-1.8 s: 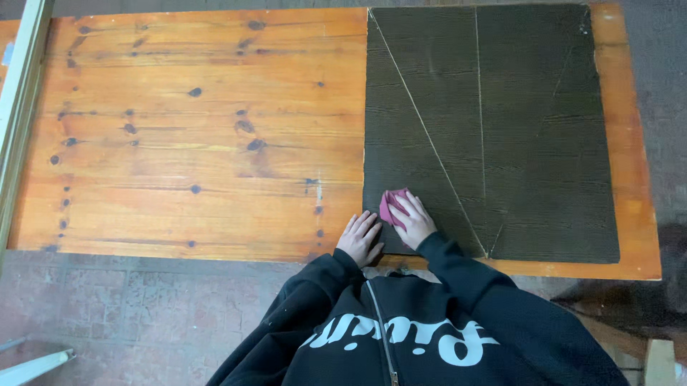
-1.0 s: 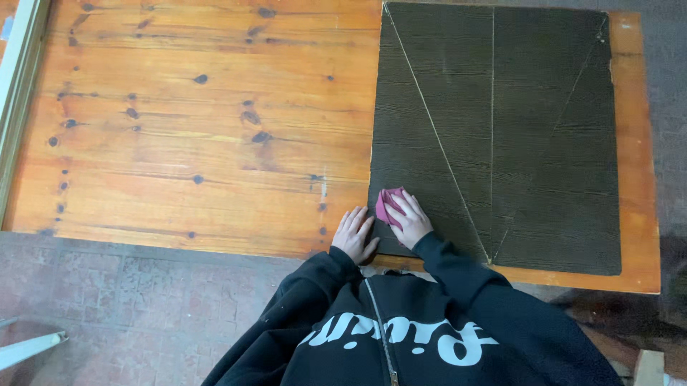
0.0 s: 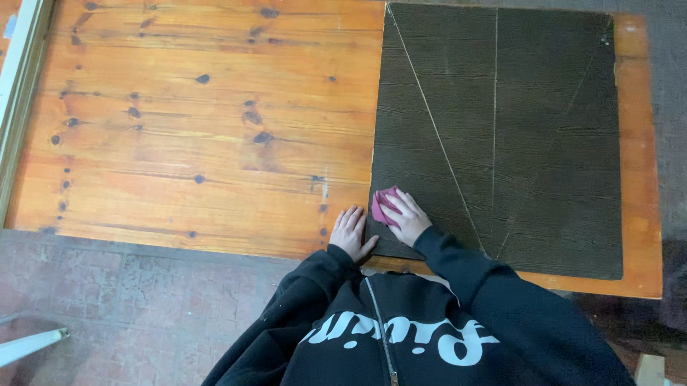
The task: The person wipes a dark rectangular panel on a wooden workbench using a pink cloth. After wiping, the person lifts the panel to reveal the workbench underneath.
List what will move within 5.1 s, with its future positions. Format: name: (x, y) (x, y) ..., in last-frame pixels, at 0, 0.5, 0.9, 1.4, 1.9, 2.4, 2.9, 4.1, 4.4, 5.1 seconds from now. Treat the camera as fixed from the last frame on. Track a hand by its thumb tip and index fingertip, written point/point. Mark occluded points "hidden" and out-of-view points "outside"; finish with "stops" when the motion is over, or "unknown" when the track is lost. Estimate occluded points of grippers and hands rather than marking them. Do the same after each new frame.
pink cloth: (385, 205) (379, 211) (390, 202) (390, 207) (397, 205) (413, 199) (416, 205) (428, 199) (433, 202) (431, 197)
left hand: (379, 237)/(366, 214) (379, 236)/(367, 215) (379, 236)/(367, 213) (379, 235)/(369, 208) (387, 238)/(384, 214) (386, 237)/(386, 214) (391, 236)/(391, 213) (403, 234)/(404, 212) (401, 235)/(402, 213) (393, 233)/(388, 209)
right hand: (385, 223)/(377, 206) (381, 228)/(372, 212) (389, 221)/(381, 203) (390, 226)/(382, 208) (394, 222)/(389, 203) (408, 216)/(404, 196) (411, 222)/(406, 203) (422, 213)/(422, 194) (426, 218)/(425, 197) (422, 213)/(423, 193)

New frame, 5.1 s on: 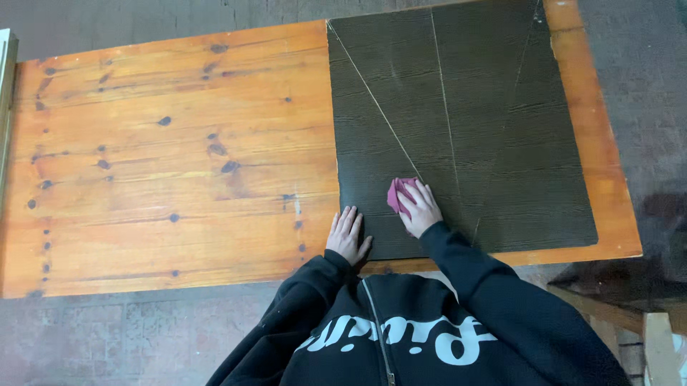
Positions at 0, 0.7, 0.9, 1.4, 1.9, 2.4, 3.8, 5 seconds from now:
pink cloth: (403, 194) (397, 195) (391, 189) (385, 198) (370, 190) (372, 192) (363, 190) (351, 197)
right hand: (398, 211)/(394, 192) (393, 213)/(387, 194) (386, 205)/(383, 186) (383, 214)/(375, 195) (368, 206)/(361, 187) (370, 210)/(363, 190) (363, 206)/(353, 190) (353, 212)/(341, 196)

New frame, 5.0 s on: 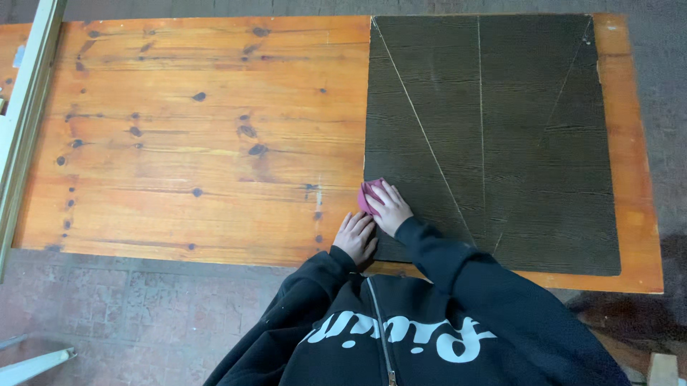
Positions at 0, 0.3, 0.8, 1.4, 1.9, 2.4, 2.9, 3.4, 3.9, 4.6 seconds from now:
pink cloth: (372, 195) (384, 188) (394, 194) (405, 191) (415, 182) (421, 186) (417, 186) (411, 181) (412, 177) (407, 178)
left hand: (378, 237)/(375, 221) (378, 237)/(377, 220) (383, 234)/(380, 211) (386, 233)/(383, 210) (393, 231)/(390, 209) (395, 230)/(392, 208) (395, 230)/(393, 208) (396, 228)/(393, 207) (400, 227)/(393, 205) (403, 229)/(395, 207)
right hand: (372, 211)/(363, 193) (382, 204)/(374, 186) (391, 209)/(385, 190) (402, 206)/(398, 187) (411, 196)/(407, 178) (418, 199)/(414, 182) (413, 200)/(409, 183) (408, 196)/(404, 178) stops

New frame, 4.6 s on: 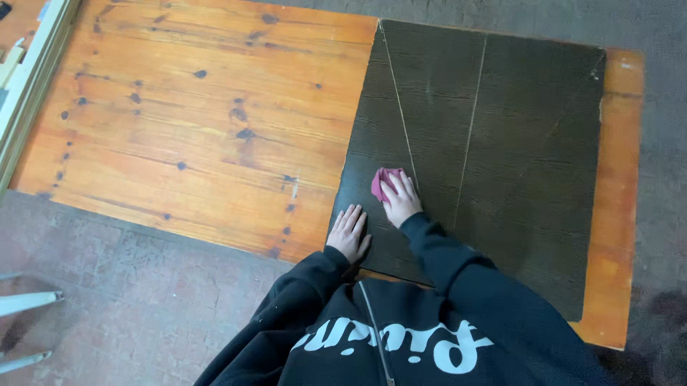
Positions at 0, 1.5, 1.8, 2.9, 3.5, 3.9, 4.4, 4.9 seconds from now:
pink cloth: (386, 183) (366, 175) (362, 181) (353, 173) (359, 169) (369, 176) (375, 183) (378, 182)
left hand: (372, 233)/(367, 211) (358, 231)/(358, 210) (360, 228)/(359, 210) (360, 227)/(360, 210) (360, 225)/(360, 210) (360, 227)/(360, 212) (362, 225)/(363, 206) (364, 223)/(365, 200)
right hand: (383, 197)/(380, 179) (363, 190)/(359, 170) (361, 197)/(355, 178) (353, 190)/(345, 172) (358, 186)/(352, 166) (368, 193)/(360, 176) (373, 197)/(366, 180) (376, 199)/(370, 179)

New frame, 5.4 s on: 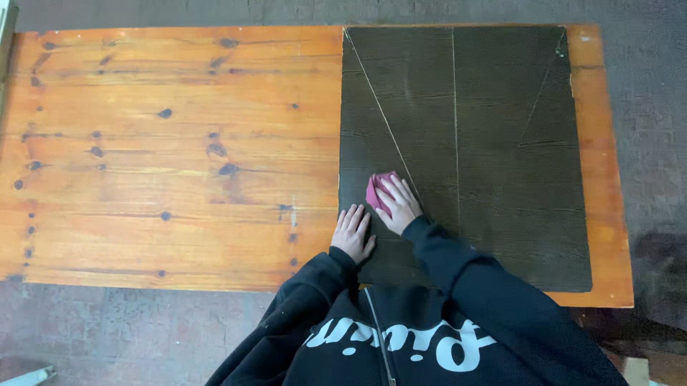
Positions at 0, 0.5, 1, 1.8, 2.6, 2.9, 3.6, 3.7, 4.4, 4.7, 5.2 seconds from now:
pink cloth: (381, 189) (391, 183) (392, 181) (386, 173) (378, 174) (365, 181) (352, 176) (352, 180) (346, 178) (354, 179) (364, 174)
right hand: (375, 206)/(375, 188) (389, 198)/(384, 181) (390, 193)/(386, 177) (384, 186)/(379, 171) (375, 186)/(372, 170) (367, 193)/(360, 178) (356, 194)/(345, 177) (358, 196)/(345, 181) (353, 193)/(339, 179) (362, 196)/(348, 183) (367, 191)/(356, 176)

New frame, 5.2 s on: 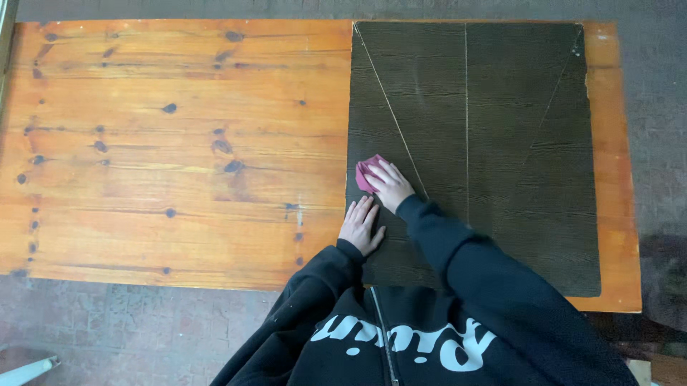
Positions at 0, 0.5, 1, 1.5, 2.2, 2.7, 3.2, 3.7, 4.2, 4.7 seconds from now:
pink cloth: (370, 173) (388, 164) (390, 154) (392, 157) (371, 160) (362, 145) (368, 147) (363, 150) (377, 135) (374, 129)
left hand: (385, 227)/(380, 205) (388, 213)/(378, 187) (389, 213)/(382, 189) (388, 211)/(378, 188) (387, 211)/(379, 188) (387, 211)/(379, 187) (386, 211)/(377, 188) (385, 204)/(377, 179) (392, 189)/(383, 162) (393, 187)/(383, 161)
right hand: (374, 190)/(362, 175) (386, 180)/(383, 160) (387, 171)/(386, 151) (387, 170)/(382, 155) (371, 174)/(362, 165) (362, 160)/(353, 150) (369, 164)/(359, 153) (364, 165)/(355, 156) (378, 149)/(370, 137) (374, 143)/(366, 132)

